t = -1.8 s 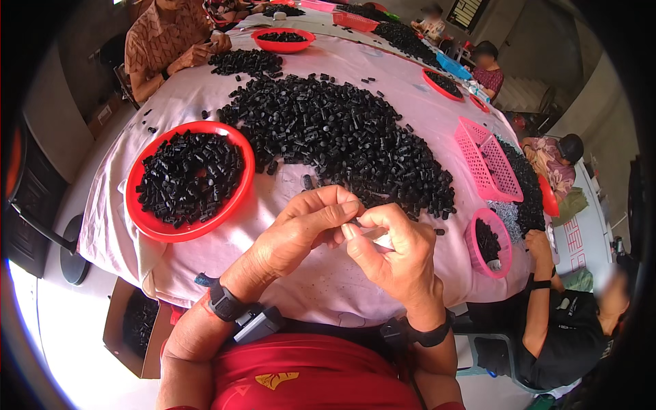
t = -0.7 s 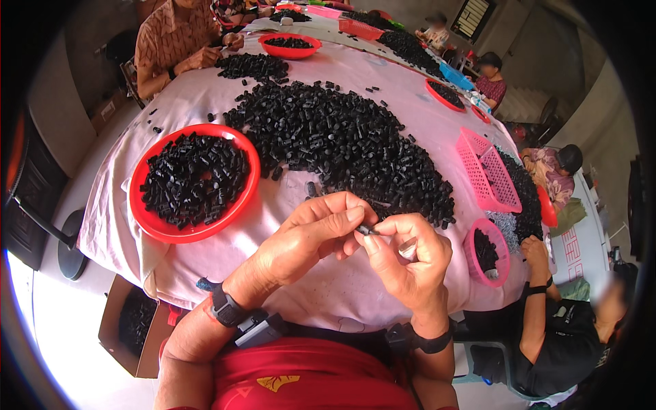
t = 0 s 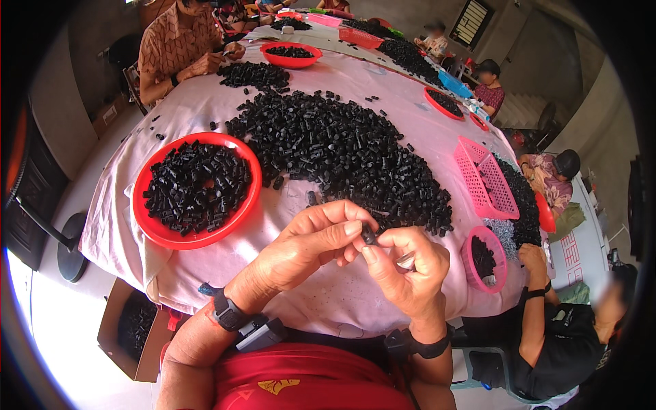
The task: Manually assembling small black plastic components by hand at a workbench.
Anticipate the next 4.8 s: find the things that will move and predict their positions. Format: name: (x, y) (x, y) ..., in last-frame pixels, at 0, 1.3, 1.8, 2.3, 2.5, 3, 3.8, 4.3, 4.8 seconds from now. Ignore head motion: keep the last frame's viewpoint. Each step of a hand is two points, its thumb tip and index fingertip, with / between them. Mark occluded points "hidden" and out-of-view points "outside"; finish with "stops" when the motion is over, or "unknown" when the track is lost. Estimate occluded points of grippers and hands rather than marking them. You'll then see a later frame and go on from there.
small black plastic component: (368, 235) (371, 238) (365, 236) (362, 242) (361, 241) (361, 246) (217, 146) hidden hidden
small silver metal blade tool: (404, 260) (420, 241) (407, 254) (396, 272) (386, 285) (386, 282) (395, 275) (412, 251) (394, 244)
left hand: (355, 223)/(371, 229) (358, 225)/(369, 231) (352, 220)/(366, 219) (353, 223)/(368, 221) (353, 224)/(371, 220) (355, 225)/(372, 224) (210, 146)/(221, 142) (305, 170)/(315, 166) (314, 216)/(316, 202)
right hand: (368, 251)/(382, 240) (383, 236)/(388, 236) (359, 251)/(378, 236) (359, 252)/(372, 235) (362, 252)/(371, 248) (356, 251)/(371, 246) (365, 249)/(378, 251) (382, 231)/(392, 233) (368, 234)/(381, 233)

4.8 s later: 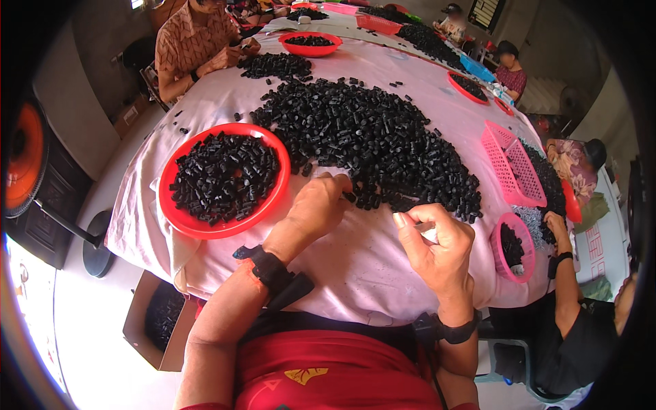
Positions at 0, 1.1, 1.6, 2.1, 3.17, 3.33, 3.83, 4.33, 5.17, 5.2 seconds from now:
small black plastic component: (348, 196) (385, 218) (391, 223) (396, 213) (394, 218) (394, 219) (395, 223) (396, 223) stops
small silver metal blade tool: (425, 229) (412, 230) (418, 236) (424, 236) (423, 235) (420, 235) (413, 234) (411, 232) (402, 229) (402, 229)
left hand: (343, 203)/(345, 188) (379, 205)/(396, 210) (384, 211)/(401, 212) (385, 206)/(403, 201) (389, 211)/(398, 210) (384, 212)/(394, 208) (393, 212)/(403, 215) (394, 213)/(406, 216) (387, 215)/(398, 215) (387, 214)/(397, 215)
right hand: (399, 218)/(412, 218) (376, 239)/(404, 228) (376, 243)/(408, 231) (391, 231)/(407, 221) (394, 234)/(399, 233) (383, 240)/(401, 233) (377, 242)/(404, 229) (374, 241)/(401, 230) (374, 238)/(397, 233) (374, 237)/(397, 233)

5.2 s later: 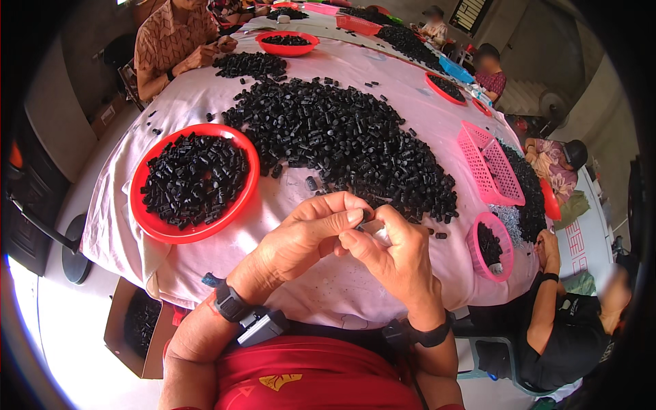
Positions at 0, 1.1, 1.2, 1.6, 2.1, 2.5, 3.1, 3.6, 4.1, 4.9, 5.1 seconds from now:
small silver metal blade tool: (373, 228) (371, 221) (371, 222) (369, 222) (370, 222) (371, 222) (369, 221) (367, 220) stops
left hand: (356, 213)/(368, 213) (352, 206)/(365, 206) (352, 205)/(365, 205) (351, 204)/(363, 205) (351, 204)/(364, 206) (352, 204)/(364, 207) (350, 204)/(363, 206) (348, 202)/(361, 204) stops

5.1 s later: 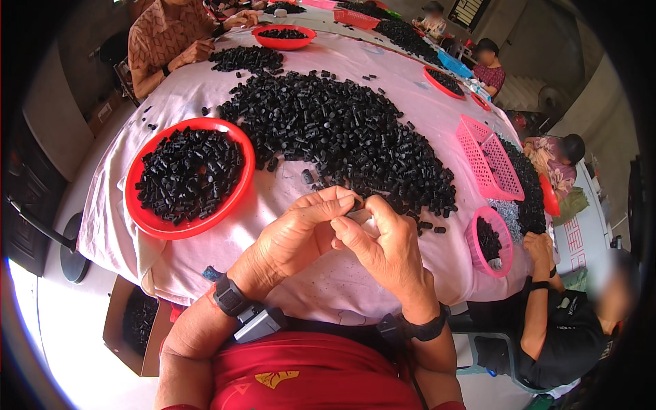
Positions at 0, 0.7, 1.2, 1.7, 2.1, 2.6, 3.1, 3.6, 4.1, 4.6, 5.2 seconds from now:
small black plastic component: (358, 205) (355, 204) (359, 206) (361, 216) (361, 223) (360, 224) (353, 219) (351, 234) stops
small silver metal blade tool: (362, 216) (359, 215) (365, 219) (372, 226) (377, 232) (376, 234) (384, 233) (368, 236) (371, 240) stops
left hand: (348, 196)/(359, 199) (347, 196)/(355, 201) (346, 199)/(358, 202) (350, 207)/(365, 209) (353, 207)/(372, 210) (352, 217)/(368, 217) (346, 205)/(368, 209) (347, 217)/(366, 221) (348, 223)/(366, 225) stops
right hand: (336, 223)/(361, 225) (335, 221)/(358, 224) (338, 225)/(360, 225) (340, 234)/(364, 227) (339, 241)/(366, 221) (341, 240)/(369, 234) (342, 246)/(376, 234) (326, 257)/(366, 234) (326, 262)/(370, 239) (331, 256)/(374, 240) (329, 260)/(369, 242)

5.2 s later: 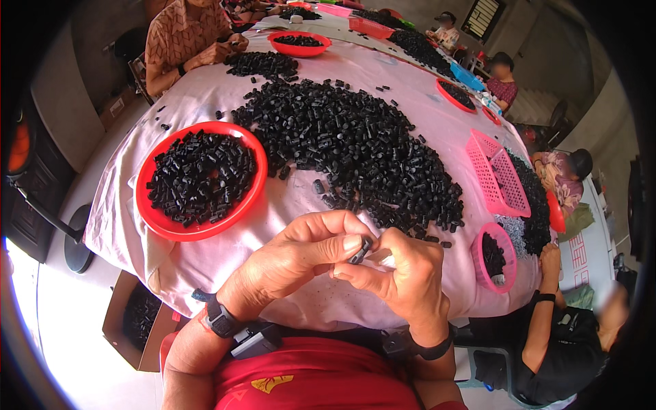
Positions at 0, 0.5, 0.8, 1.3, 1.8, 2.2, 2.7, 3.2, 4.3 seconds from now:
small black plastic component: (361, 250) (361, 247) (361, 245) (355, 245) (364, 231) (356, 234) (358, 243) stops
small silver metal blade tool: (380, 255) (378, 251) (375, 253) (401, 264) (404, 252) (385, 254) (380, 246) stops
left hand: (358, 235)/(374, 239) (355, 234)/(373, 236) (357, 234)/(374, 237) (351, 230)/(366, 229) (346, 221)/(367, 217) (347, 225)/(368, 223) (354, 233)/(376, 234) (355, 234)/(376, 236) (353, 231)/(371, 231)
right hand: (337, 270)/(376, 255) (336, 265)/(378, 253) (335, 264)/(377, 254) (364, 255)/(372, 228) (366, 247)/(378, 232) (345, 255)/(373, 253) (336, 264)/(375, 245) stops

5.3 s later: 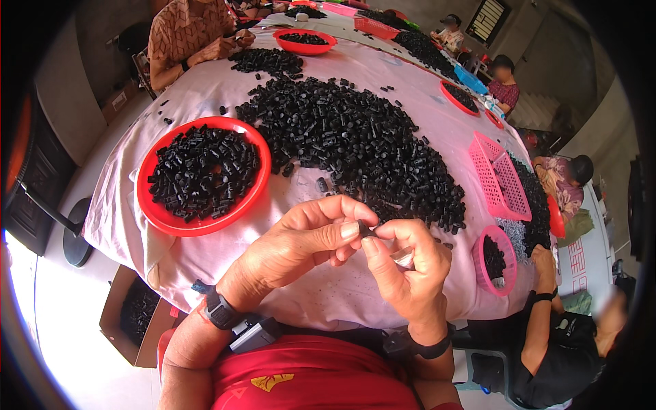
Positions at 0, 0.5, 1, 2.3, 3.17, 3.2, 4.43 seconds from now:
small silver metal blade tool: (401, 255) (394, 254) (380, 246) (369, 244) (377, 248) (377, 247) (386, 243)
right hand: (365, 245)/(380, 231) (355, 251)/(377, 240) (348, 251)/(372, 242) (344, 247)/(363, 239) (343, 253)/(369, 247) (343, 253)/(368, 246) (342, 262)/(379, 242)

